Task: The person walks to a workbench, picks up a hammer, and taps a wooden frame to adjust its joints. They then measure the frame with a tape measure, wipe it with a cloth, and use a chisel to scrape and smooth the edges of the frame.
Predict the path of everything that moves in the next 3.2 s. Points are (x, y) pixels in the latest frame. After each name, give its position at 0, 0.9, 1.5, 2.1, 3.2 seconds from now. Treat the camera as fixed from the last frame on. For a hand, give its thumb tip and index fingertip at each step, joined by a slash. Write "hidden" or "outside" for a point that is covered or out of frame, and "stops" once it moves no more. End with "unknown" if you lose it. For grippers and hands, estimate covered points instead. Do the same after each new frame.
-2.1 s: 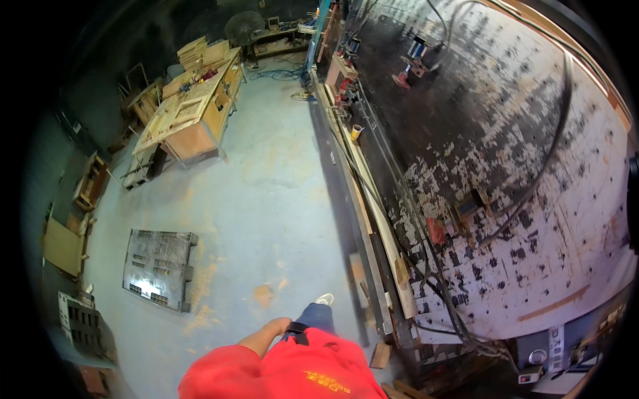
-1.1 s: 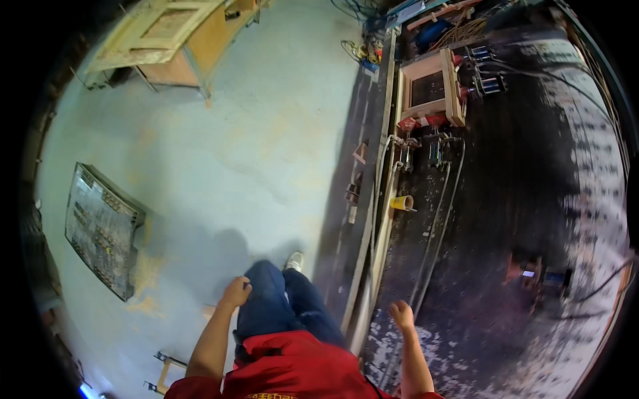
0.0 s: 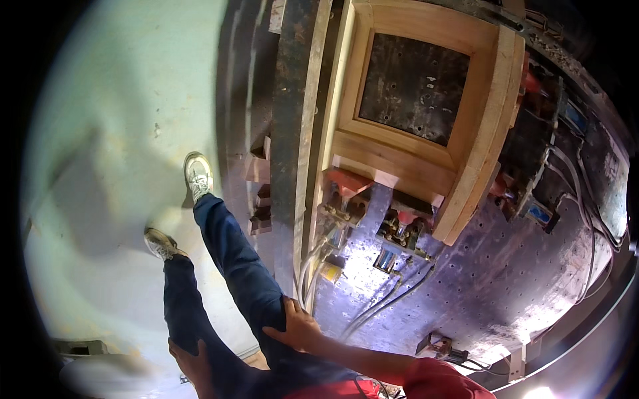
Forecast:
left hand: (199, 345)/(168, 339) (205, 339)/(176, 336) (209, 344)/(178, 336) (209, 341)/(179, 332) outside
right hand: (265, 329)/(287, 297) (268, 326)/(289, 294) (272, 325)/(291, 292) (274, 322)/(293, 290) (256, 378)/(254, 371)

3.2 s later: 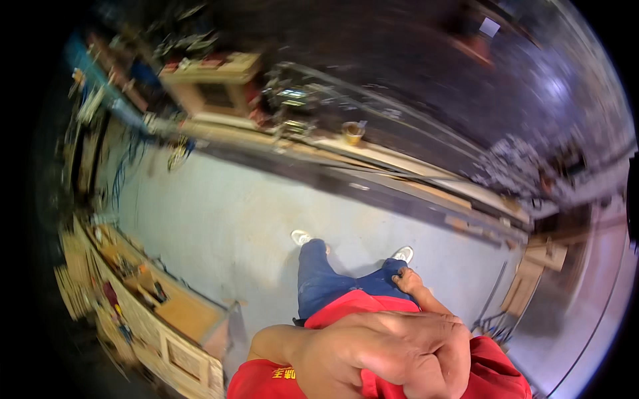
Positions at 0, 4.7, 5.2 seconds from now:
left hand: outside (587, 259)/(585, 259) unknown

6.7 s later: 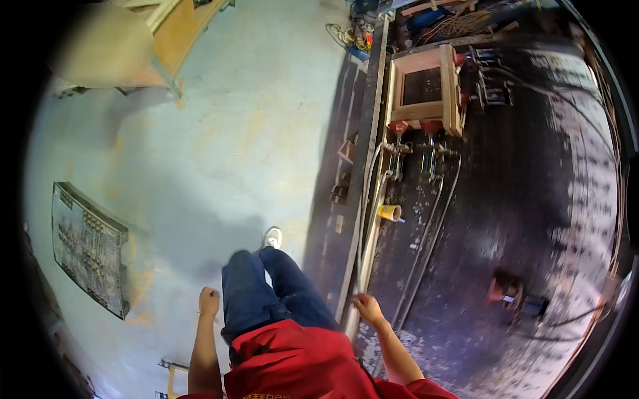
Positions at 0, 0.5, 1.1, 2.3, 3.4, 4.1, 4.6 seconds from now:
left hand: (214, 291)/(214, 294) (228, 244)/(228, 251) (236, 195)/(233, 206) (249, 1)/(249, 4) outside outside outside
right hand: (353, 300)/(354, 300) (340, 183)/(349, 192) (331, 132)/(346, 148) outside outside outside outside

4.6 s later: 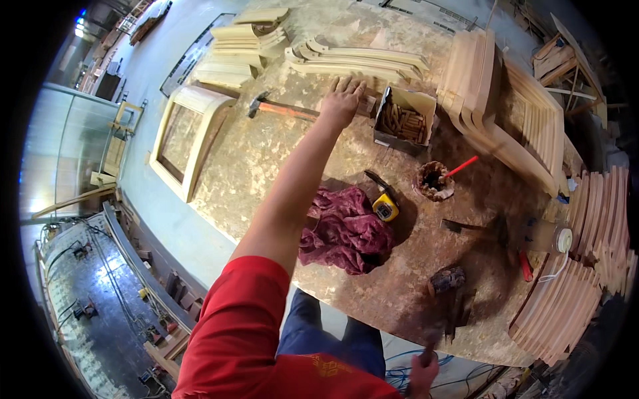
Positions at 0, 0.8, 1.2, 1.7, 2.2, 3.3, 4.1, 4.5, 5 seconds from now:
square-headed steel hammer with wooden handle: (431, 344) (329, 306) (233, 328) (192, 328) (195, 331) (194, 332) (168, 342) (168, 342) (189, 321)
small wooden block: (357, 103) (180, 338) (186, 369) (194, 336) (192, 324) (181, 334) (172, 342) (168, 345) (189, 341)
left hand: (347, 100)/(357, 83) (201, 337)/(182, 328) (193, 364)/(185, 359) (196, 336)/(199, 332) (193, 323)/(200, 322) (183, 334)/(185, 332) unknown
right hand: (415, 354)/(422, 354) (332, 322)/(336, 310) (240, 333)/(240, 326) (192, 325)/(196, 326) (192, 324)/(196, 327) (196, 328)/(199, 332) (170, 340)/(174, 341) (171, 342)/(175, 342) (196, 322)/(197, 321)

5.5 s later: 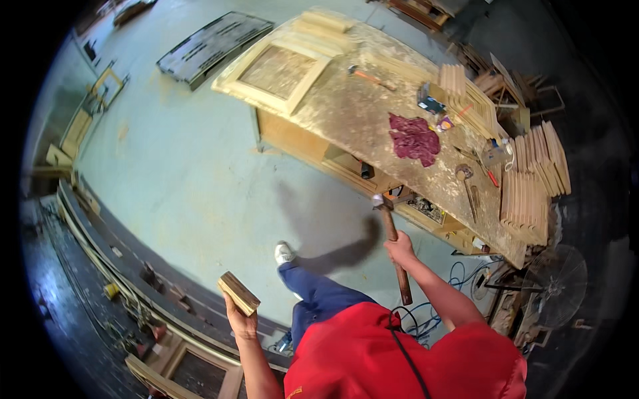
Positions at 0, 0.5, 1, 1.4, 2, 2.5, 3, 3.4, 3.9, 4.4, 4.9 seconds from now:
square-headed steel hammer with wooden handle: (393, 239) (455, 171) (453, 178) stops
small wooden block: (239, 293) (359, 161) (407, 101) stops
yellow tape measure: (433, 129) (433, 129) (436, 131) (436, 119) (346, 123) (365, 140) (363, 138) (365, 137) (365, 136) (382, 143) (459, 152)
pale curved wooden frame: (277, 72) (277, 72) (277, 72) (288, 68) (301, 80) (301, 80) (301, 80) (301, 80) (301, 80) (305, 78) (321, 97)
left hand: (225, 294)/(237, 285) (351, 166)/(349, 169) (375, 113)/(369, 103) (312, 97)/(304, 96) (278, 114)/(277, 117) (243, 91)/(240, 96) (239, 95)/(237, 98) (237, 97)/(234, 98) (235, 97)/(234, 99) (242, 85)/(237, 88) (254, 124)/(246, 111)
right hand: (389, 240)/(393, 237) (446, 181)/(452, 176) (429, 139)/(436, 133) (442, 124)/(434, 127) (341, 137)/(344, 140) (363, 147)/(364, 153) (360, 144)/(360, 149) (362, 141)/(363, 147) (363, 139)/(363, 145) (377, 143)/(381, 148) (453, 151)/(459, 154)

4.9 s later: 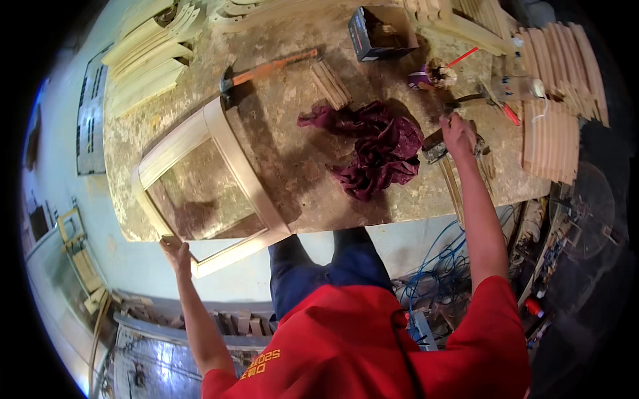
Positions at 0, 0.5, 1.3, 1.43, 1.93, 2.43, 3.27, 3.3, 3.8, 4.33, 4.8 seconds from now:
maroon cloth: (377, 148) (378, 144) (292, 108) (257, 120) (188, 159) (171, 152) (279, 118) (277, 125) (391, 176) (341, 229) (293, 326)
pale curved wooden frame: (207, 192) (242, 211) (259, 187) (258, 190) (265, 188) (267, 193) (269, 195) (270, 195) (285, 165) (267, 173) (267, 173)
left hand: (186, 244)/(169, 235) (224, 263)/(204, 256) (217, 214)/(206, 214) (220, 212)/(205, 209) (227, 203)/(209, 204) (226, 204)/(208, 201) (223, 213)/(205, 208) (224, 210)/(206, 207) (229, 170)/(212, 170) (336, 240)/(326, 218) (287, 327)/(287, 323)
right hand: (440, 120)/(450, 118) (407, 155)/(407, 140) (281, 101)/(281, 93) (246, 115)/(248, 105) (191, 174)/(187, 166) (182, 146)/(181, 135) (295, 153)/(298, 141) (300, 157)/(303, 146) (410, 202)/(416, 186) (392, 201)/(386, 193) (481, 111)/(484, 101)

